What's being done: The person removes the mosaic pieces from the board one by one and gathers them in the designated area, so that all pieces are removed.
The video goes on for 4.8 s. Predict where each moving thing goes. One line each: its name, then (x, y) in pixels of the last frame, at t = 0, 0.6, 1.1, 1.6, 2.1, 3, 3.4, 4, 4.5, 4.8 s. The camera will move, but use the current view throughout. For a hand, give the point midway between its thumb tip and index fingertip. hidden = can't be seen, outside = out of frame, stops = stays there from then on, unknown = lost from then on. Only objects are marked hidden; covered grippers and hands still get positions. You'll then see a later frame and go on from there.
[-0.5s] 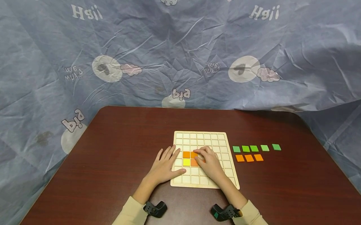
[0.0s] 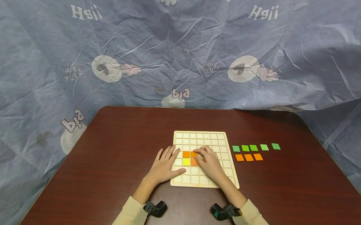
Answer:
orange square tile: (194, 154) (194, 154) (195, 155) (195, 155) (199, 151) (235, 148) (262, 148) (272, 155) stops
right hand: (198, 154) (198, 154) (199, 155) (199, 154) (201, 150) (238, 146) (265, 145) (275, 153) stops

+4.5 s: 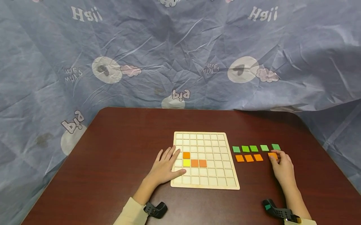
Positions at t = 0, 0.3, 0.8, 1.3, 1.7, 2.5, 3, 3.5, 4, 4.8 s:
right hand: (277, 154) (276, 154) (276, 154) (271, 148) (248, 149) (194, 152) (190, 155) stops

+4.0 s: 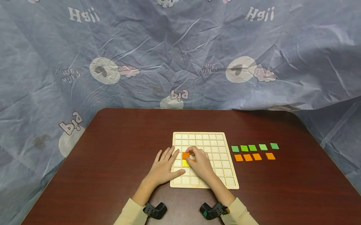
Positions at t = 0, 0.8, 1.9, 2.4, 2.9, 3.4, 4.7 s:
orange square tile: (186, 156) (186, 155) (202, 151) (244, 148) (279, 149) (279, 154) (279, 156)
right hand: (189, 156) (190, 156) (205, 150) (248, 146) (283, 147) (281, 151) (282, 154)

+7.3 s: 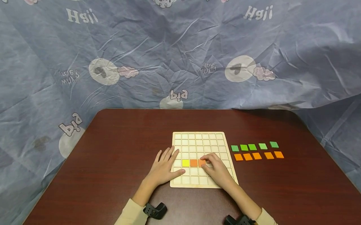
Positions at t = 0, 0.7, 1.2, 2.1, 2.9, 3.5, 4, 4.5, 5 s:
salmon orange square tile: (202, 163) (203, 163) (213, 164) (242, 166) stops
right hand: (205, 163) (205, 163) (216, 162) (245, 164) (245, 165) (246, 163) (231, 160) (202, 158) (197, 161)

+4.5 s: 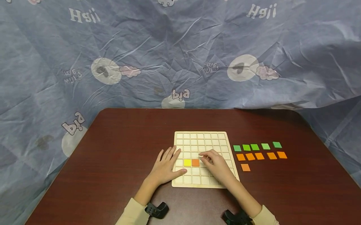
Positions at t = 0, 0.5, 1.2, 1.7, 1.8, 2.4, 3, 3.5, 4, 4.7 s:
salmon orange square tile: (196, 162) (196, 162) (196, 162) (196, 163) (196, 163) (196, 160) (221, 158) (253, 161) (257, 165) (256, 166)
right hand: (204, 158) (199, 161) (199, 162) (199, 163) (199, 163) (199, 160) (224, 158) (256, 160) (258, 164) (258, 164)

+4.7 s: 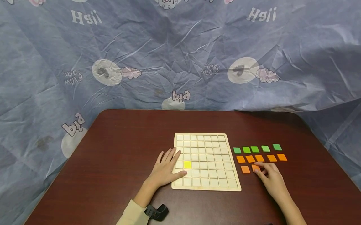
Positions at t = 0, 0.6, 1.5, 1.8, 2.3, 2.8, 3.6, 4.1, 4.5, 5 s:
right hand: (258, 166) (259, 165) (244, 163) (232, 160) (212, 155) (196, 155) (191, 162) stops

